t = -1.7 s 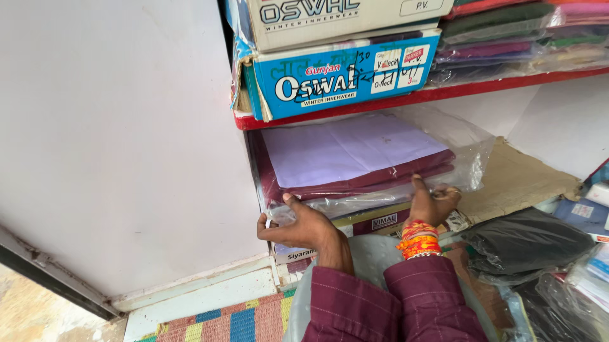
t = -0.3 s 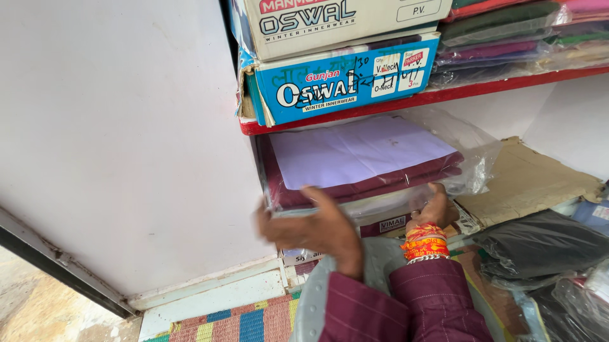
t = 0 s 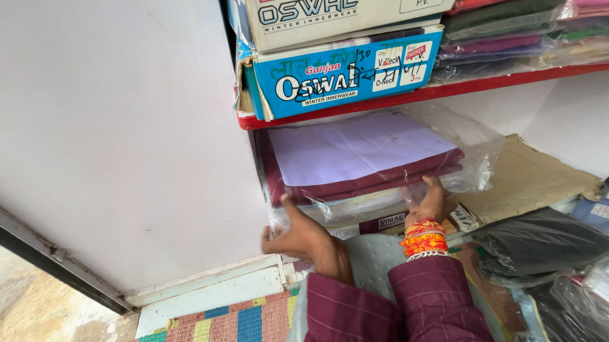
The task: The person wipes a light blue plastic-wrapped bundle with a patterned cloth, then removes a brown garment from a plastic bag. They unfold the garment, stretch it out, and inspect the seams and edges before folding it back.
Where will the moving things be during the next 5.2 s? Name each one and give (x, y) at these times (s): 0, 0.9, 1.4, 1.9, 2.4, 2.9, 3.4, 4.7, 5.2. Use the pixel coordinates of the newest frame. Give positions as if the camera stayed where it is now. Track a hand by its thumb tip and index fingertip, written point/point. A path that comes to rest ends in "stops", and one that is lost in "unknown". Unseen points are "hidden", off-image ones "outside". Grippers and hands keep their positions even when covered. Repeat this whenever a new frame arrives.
plastic-wrapped maroon and lavender fabric bundle: (364, 161) (365, 162) (359, 162) (367, 160) (364, 158) (360, 156) (358, 154) (352, 167) (352, 160)
left hand: (286, 196)/(270, 227) (302, 198)/(286, 216) (288, 222)/(289, 214) (296, 228)/(274, 216) (285, 220)/(271, 206) (283, 203)/(274, 192) (281, 180)/(273, 188) (393, 199)/(384, 160) (376, 192)/(371, 163)
right hand: (424, 177)/(438, 186) (467, 153)/(466, 162) (442, 186)/(437, 184) (438, 187)/(437, 197) (416, 182)/(410, 185) (413, 169)/(412, 160) (421, 146)/(407, 145) (419, 165)/(435, 169) (444, 154)/(446, 151)

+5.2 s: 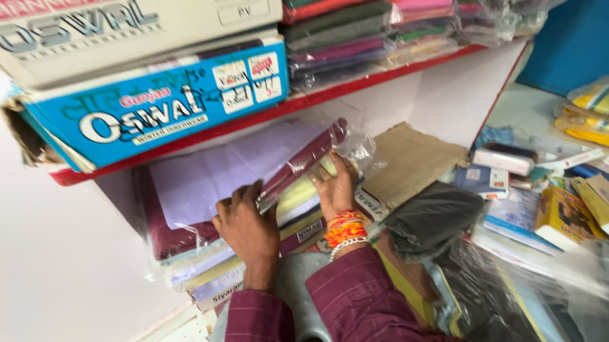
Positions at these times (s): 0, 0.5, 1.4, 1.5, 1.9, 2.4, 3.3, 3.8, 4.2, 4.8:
plastic-wrapped maroon and lavender fabric bundle: (243, 181) (250, 179) (260, 176) (254, 177) (255, 177) (249, 178) (253, 176) (250, 175) stops
left hand: (271, 209)/(258, 181) (257, 216)/(258, 187) (267, 216)/(253, 187) (277, 216)/(254, 183) (255, 241)/(223, 190) (218, 241)/(194, 199) (228, 197)/(201, 179) (226, 195)/(200, 179) (225, 194)/(204, 176) (236, 202)/(217, 198)
right hand: (332, 157)/(335, 153) (337, 143)/(341, 142) (366, 155)/(385, 172) (364, 156)/(379, 178) (357, 156)/(358, 157) (351, 157)/(348, 151) (302, 160)/(320, 148) (300, 160)/(319, 144) (273, 160)/(279, 146) (249, 225)/(262, 226)

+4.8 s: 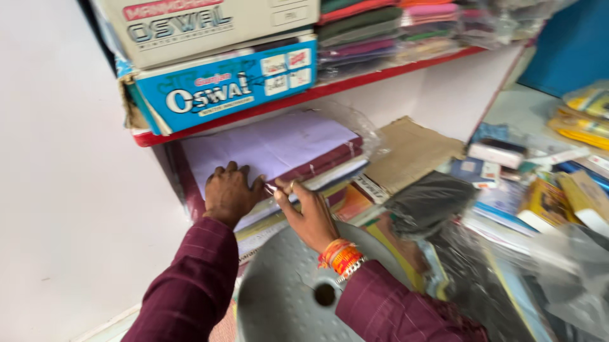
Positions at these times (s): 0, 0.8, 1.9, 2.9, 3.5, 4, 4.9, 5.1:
plastic-wrapped maroon and lavender fabric bundle: (271, 157) (278, 169) stops
light blue fabric in a clear plastic bag: (462, 280) (462, 280) (469, 301) (505, 276) (584, 316) (583, 306) outside (500, 324)
dark brown and yellow folded cloths: (462, 280) (462, 280) (469, 296) (538, 283) hidden hidden (542, 341) (520, 329)
left hand: (263, 178)/(246, 175) (499, 320)/(483, 290) (455, 334)/(428, 313) (582, 278)/(552, 271) (519, 306)/(445, 264) (475, 306)/(463, 301) outside outside
right hand: (278, 195)/(288, 197) (514, 314)/(507, 328) (493, 326)/(506, 320) outside outside outside (579, 292)/(547, 277) outside/(587, 283)

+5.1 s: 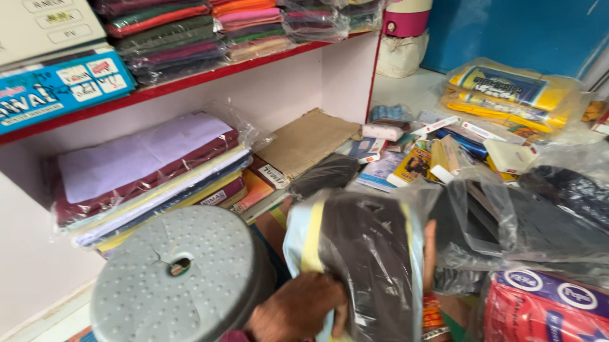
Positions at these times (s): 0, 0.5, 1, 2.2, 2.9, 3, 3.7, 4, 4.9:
light blue fabric in a clear plastic bag: (357, 266) (354, 239) (352, 234) (348, 248) (347, 246) (347, 246) (347, 247) (355, 232) (335, 269)
dark brown and yellow folded cloths: (366, 266) (354, 244) (356, 238) (342, 266) (342, 271) (342, 272) (344, 270) (330, 278) (381, 191)
left hand: (326, 317)/(335, 324) (320, 334)/(326, 314) (320, 303)/(324, 291) (309, 303)/(318, 288) (308, 294)/(313, 290) (308, 294)/(313, 291) (318, 291)/(313, 280) (305, 300)/(302, 276) (356, 178)/(345, 159)
right hand: (423, 228)/(411, 219) (383, 247)/(385, 242) (331, 306)/(333, 278) (372, 265)/(372, 270) (374, 269)/(373, 275) (372, 269)/(372, 274) (366, 268)/(370, 278) (369, 266)/(359, 268) (352, 270)/(350, 269)

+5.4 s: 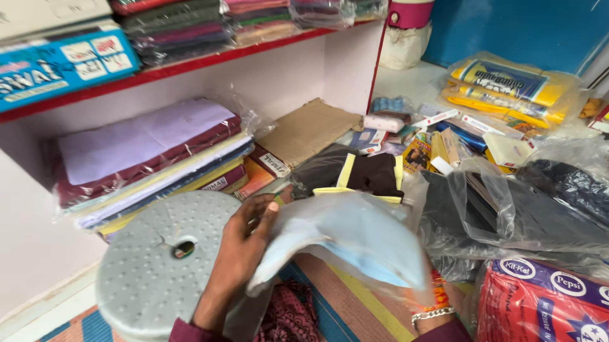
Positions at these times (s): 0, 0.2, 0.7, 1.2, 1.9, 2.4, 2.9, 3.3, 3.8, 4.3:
light blue fabric in a clear plastic bag: (343, 237) (320, 254) (209, 216) (226, 259) (194, 276) (177, 285) (187, 278) (152, 289) (157, 282) (142, 286)
pink and black patterned cloth: (288, 312) (288, 312) (288, 312) (288, 312) (288, 312) (288, 312) (288, 312) (288, 312) (285, 340) (290, 213)
left hand: (274, 210)/(271, 200) (235, 208)/(261, 211) (151, 180)/(136, 156) (170, 252)/(145, 233) (139, 314)/(122, 333) (184, 240)/(169, 239) (154, 223)/(154, 237) (276, 242)/(285, 216) (283, 218)/(279, 214) (244, 219)/(256, 207)
right hand: (378, 233)/(368, 229) (355, 211)/(345, 202) (268, 202)/(260, 195) (260, 239)/(269, 217) (232, 213)/(231, 188) (250, 260)/(275, 241) (261, 280)/(282, 264) (326, 272)/(332, 264) (304, 307)/(303, 289) (281, 228)/(290, 220)

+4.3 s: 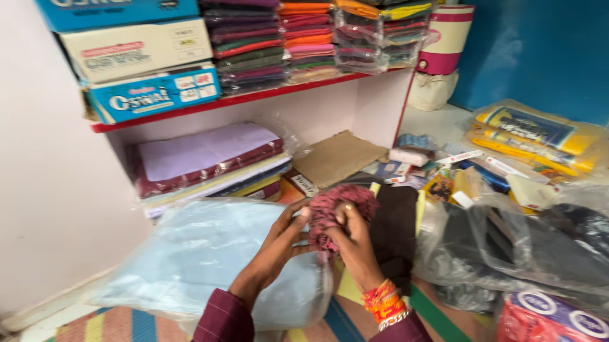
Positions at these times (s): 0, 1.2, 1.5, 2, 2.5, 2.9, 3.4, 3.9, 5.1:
light blue fabric in a clear plastic bag: (214, 261) (241, 271) (240, 278) (243, 271) (234, 273) (228, 279) (229, 274) (231, 277) (244, 263)
pink and black patterned cloth: (341, 214) (184, 237) (188, 234) (185, 195) (216, 242) (183, 226) (202, 220) (234, 207) (169, 228)
left hand: (300, 216)/(307, 208) (240, 242)/(235, 206) (224, 201)/(224, 203) (139, 144)/(161, 141) (252, 249)/(247, 213) (210, 219)/(195, 202) (224, 223)/(218, 213) (257, 206)/(249, 202) (176, 236)/(189, 227)
right hand: (327, 228)/(337, 221) (267, 213)/(274, 209) (285, 210)/(286, 208) (273, 213)/(282, 213) (270, 220)/(275, 207) (255, 220)/(281, 201) (257, 222)/(277, 206) (260, 227)/(277, 201) (242, 224)/(272, 215)

